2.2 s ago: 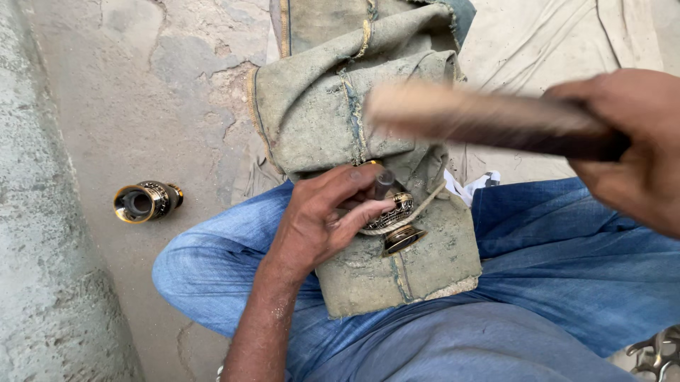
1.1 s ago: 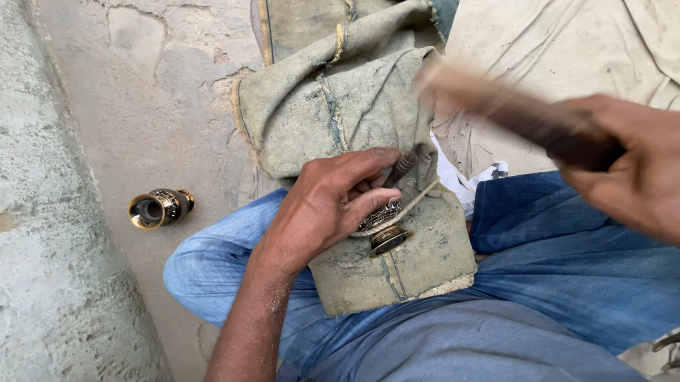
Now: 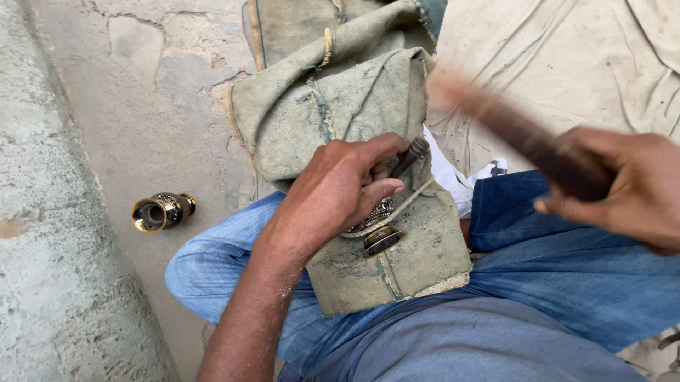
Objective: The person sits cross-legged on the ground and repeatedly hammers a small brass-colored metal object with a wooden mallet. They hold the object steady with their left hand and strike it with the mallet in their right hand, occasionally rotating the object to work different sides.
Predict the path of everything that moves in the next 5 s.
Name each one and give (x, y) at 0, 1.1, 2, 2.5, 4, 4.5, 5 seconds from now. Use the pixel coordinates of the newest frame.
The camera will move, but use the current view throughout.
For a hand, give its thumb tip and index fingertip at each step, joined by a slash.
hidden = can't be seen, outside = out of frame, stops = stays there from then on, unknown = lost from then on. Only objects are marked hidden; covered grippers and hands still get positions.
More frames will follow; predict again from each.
wooden mallet stick: (526, 138) (490, 263) (498, 280) (483, 268) (465, 126) (462, 123) (482, 91)
dark metal chisel: (405, 162) (360, 258) (367, 274) (359, 247) (343, 189) (349, 190) (351, 184)
engraved black and brass vase: (373, 214) (362, 203) (362, 203) (362, 203) (367, 208) (368, 207) (368, 202)
left hand: (403, 190)/(406, 149) (369, 262)/(354, 237) (356, 257)/(363, 229) (345, 247)/(346, 217) (364, 205)/(339, 175) (365, 204)/(343, 175) (367, 203)/(346, 169)
right hand: (547, 207)/(557, 174) (525, 305)/(513, 248) (493, 308)/(501, 258) (486, 315)/(502, 263) (550, 113)/(531, 85) (556, 126)/(532, 85) (555, 139)/(532, 92)

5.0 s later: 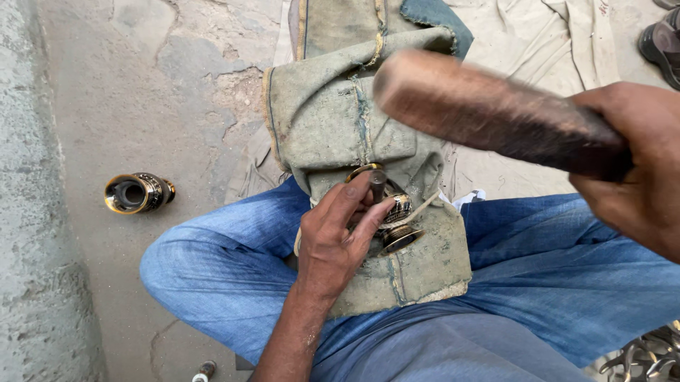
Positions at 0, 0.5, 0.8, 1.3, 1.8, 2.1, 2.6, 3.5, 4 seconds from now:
wooden mallet stick: (505, 119) (518, 134) (498, 159) (512, 149) (488, 165) (489, 140) (474, 157) (482, 155) (510, 142)
dark metal chisel: (377, 188) (380, 189) (382, 189) (384, 190) (364, 191) (361, 199) (364, 200) (370, 198) (372, 200)
left hand: (390, 208)/(375, 172) (391, 208)/(378, 172) (390, 208)/(379, 172) (390, 211)/(382, 171) (382, 207)/(363, 173) (380, 211)/(358, 181) (380, 211)/(362, 181) (383, 214)/(370, 183) (382, 216)/(372, 181)
right hand: (565, 166)/(552, 124) (572, 158)/(571, 121) (581, 174)/(566, 140) (568, 165)/(571, 134) (557, 191)/(541, 162) (553, 158)/(547, 126) (550, 150)/(550, 123) (563, 161)/(556, 129) (549, 167)/(555, 134)

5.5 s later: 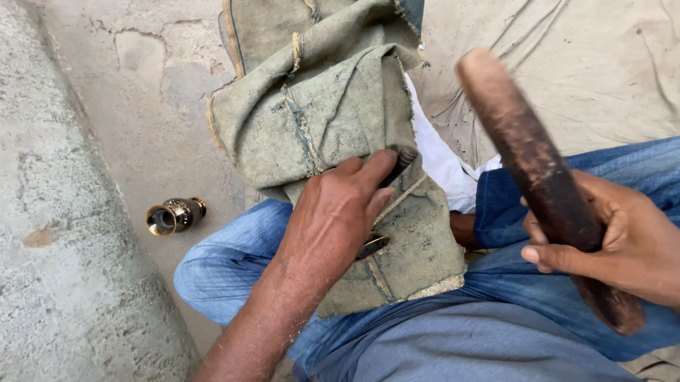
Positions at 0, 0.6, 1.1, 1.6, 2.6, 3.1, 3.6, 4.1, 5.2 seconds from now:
wooden mallet stick: (547, 189) (539, 172) (558, 181) (557, 189) (563, 194) (536, 180) (524, 142) (512, 169) (523, 176)
dark metal chisel: (397, 166) (397, 166) (398, 166) (399, 167) (400, 170) (365, 165) (371, 167) (377, 168) (381, 171)
engraved black and brass vase: (371, 240) (368, 240) (363, 240) (358, 238) (355, 236) (359, 225) (358, 233) (353, 237) (346, 235)
left hand: (391, 193)/(388, 160) (392, 193)/(389, 160) (392, 196)/(392, 158) (391, 197)/(397, 160) (392, 197)/(404, 157) (372, 191)/(360, 155) (374, 193)/(365, 153) (376, 194)/(372, 155) (374, 200)/(380, 158)
right hand: (534, 254)/(539, 211) (542, 235)/(547, 181) (535, 247)/(540, 199) (536, 252)/(543, 206) (540, 256)/(551, 214) (528, 244)/(535, 200) (546, 217)/(544, 170) (550, 233)/(548, 189) (549, 239)/(552, 203)

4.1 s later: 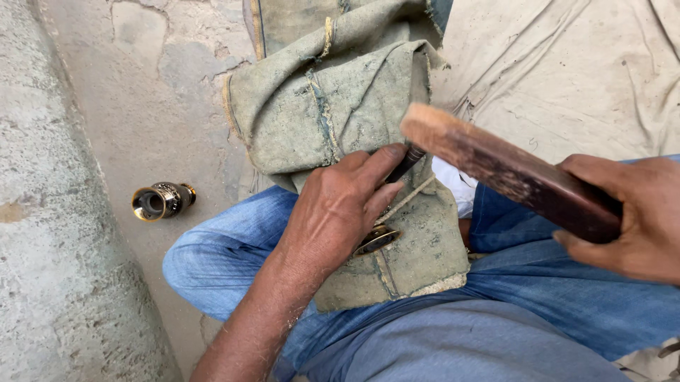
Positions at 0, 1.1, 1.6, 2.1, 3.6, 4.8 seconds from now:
wooden mallet stick: (521, 178) (529, 186) (563, 192) (605, 156) (540, 130) (538, 174)
dark metal chisel: (405, 163) (410, 166) (412, 166) (414, 168) (379, 164) (389, 166)
engraved black and brass vase: (375, 230) (370, 227) (369, 223) (370, 220) (368, 216) (361, 222)
left hand: (402, 189)/(401, 150) (400, 194)/(410, 153) (403, 192)/(415, 150) (404, 197)/(417, 153) (382, 190)/(373, 148) (385, 194)/(386, 151)
right hand: (554, 241)/(554, 199) (550, 247)/(555, 213) (548, 251)/(562, 215) (539, 241)/(551, 209) (557, 213)/(565, 177) (567, 240)/(577, 204)

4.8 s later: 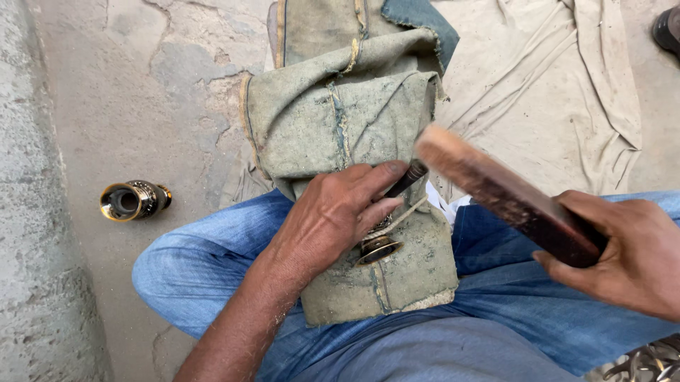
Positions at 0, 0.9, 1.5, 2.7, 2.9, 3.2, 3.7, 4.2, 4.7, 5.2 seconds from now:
wooden mallet stick: (521, 204) (532, 195) (557, 168) (581, 154) (547, 160) (594, 132) (560, 104) (495, 160) (531, 144) (594, 99)
dark metal chisel: (405, 180) (409, 181) (395, 186) (354, 180) (337, 176) (362, 180) (378, 185) (379, 185) (382, 184) (386, 185)
engraved black and brass vase: (374, 231) (375, 229) (381, 229) (369, 216) (363, 212) (363, 218) (365, 216) (363, 216) (360, 219) (357, 222)
left hand: (399, 206)/(403, 166) (402, 204)/(408, 167) (407, 215)/(397, 173) (375, 205)/(366, 190) (351, 205)/(342, 173) (371, 208)/(361, 172) (379, 208)/(370, 169) (378, 208)/(372, 171) (380, 211)/(377, 169) (379, 210)/(379, 172)
right hand: (545, 264)/(553, 232) (556, 257)/(564, 231) (529, 199)/(526, 175) (591, 162)/(547, 144) (540, 184)/(513, 152) (519, 227)/(532, 180) (529, 204)/(535, 178) (551, 182)/(541, 152) (547, 181)/(548, 168) (551, 176)/(543, 153)

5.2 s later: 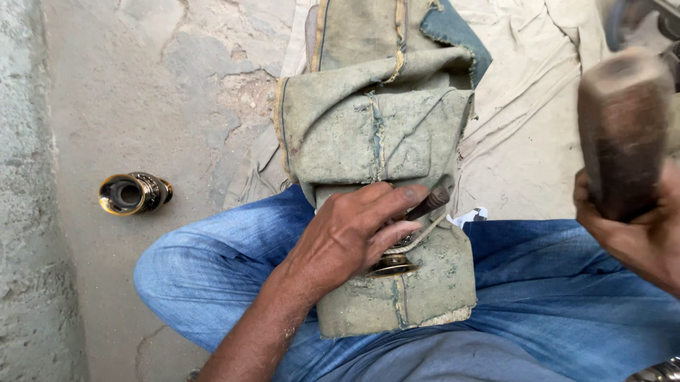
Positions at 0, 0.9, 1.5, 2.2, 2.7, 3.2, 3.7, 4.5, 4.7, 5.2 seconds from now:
wooden mallet stick: (625, 138) (634, 165) (540, 190) (584, 104) (458, 162) (535, 145) (625, 107) (528, 179) (535, 187) (526, 179)
dark metal chisel: (427, 206) (429, 208) (432, 209) (393, 209) (392, 204) (395, 202) (400, 204) (405, 207) stops
engraved black and brass vase: (394, 242) (391, 244) (392, 243) (387, 230) stops
left hand: (418, 231)/(422, 193) (416, 232)/(430, 193) (417, 232)/(434, 194) (398, 228)/(382, 194) (400, 227)/(385, 190) (400, 228)/(387, 190) (403, 230)/(397, 190) (400, 232)/(400, 194) stops
right hand: (576, 207)/(570, 185) (593, 186)/(597, 185) (571, 217)/(572, 192) (548, 172)/(553, 161) (538, 173)/(519, 136) (583, 187)/(567, 147) (589, 178)/(584, 158) (592, 189)/(586, 165) (599, 198)/(591, 176) (587, 190)/(592, 170)

